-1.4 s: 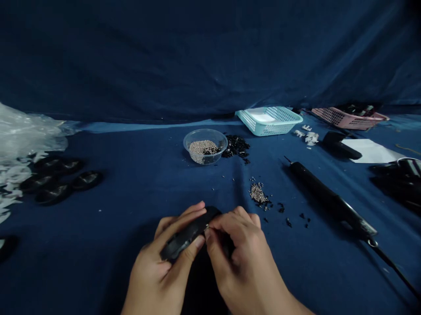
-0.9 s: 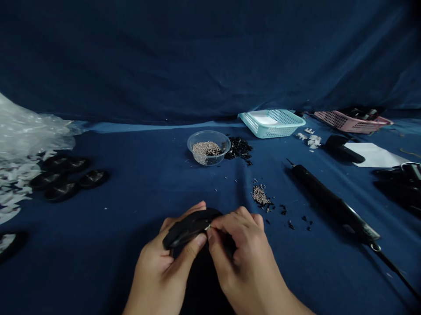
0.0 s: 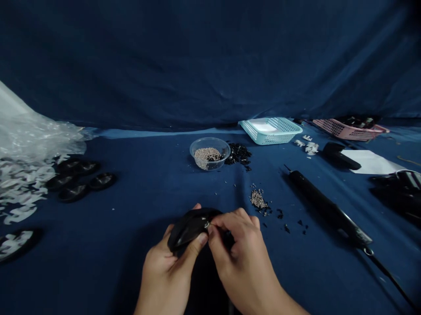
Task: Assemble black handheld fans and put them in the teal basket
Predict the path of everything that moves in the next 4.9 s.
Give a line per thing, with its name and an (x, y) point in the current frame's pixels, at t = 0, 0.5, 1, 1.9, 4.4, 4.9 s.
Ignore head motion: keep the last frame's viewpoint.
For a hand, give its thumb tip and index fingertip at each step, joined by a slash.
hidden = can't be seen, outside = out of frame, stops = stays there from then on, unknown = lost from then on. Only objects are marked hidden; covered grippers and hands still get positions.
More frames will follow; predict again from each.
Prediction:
black fan housing: (195, 228) (191, 222) (181, 243) (194, 241) hidden hidden
left hand: (201, 229)/(195, 213) (189, 223)/(188, 211) (178, 248)/(174, 236) (198, 261)/(193, 253) unknown
right hand: (215, 229)/(208, 237) (214, 226)/(207, 229) (214, 238)/(204, 242) (204, 244)/(195, 251) unknown

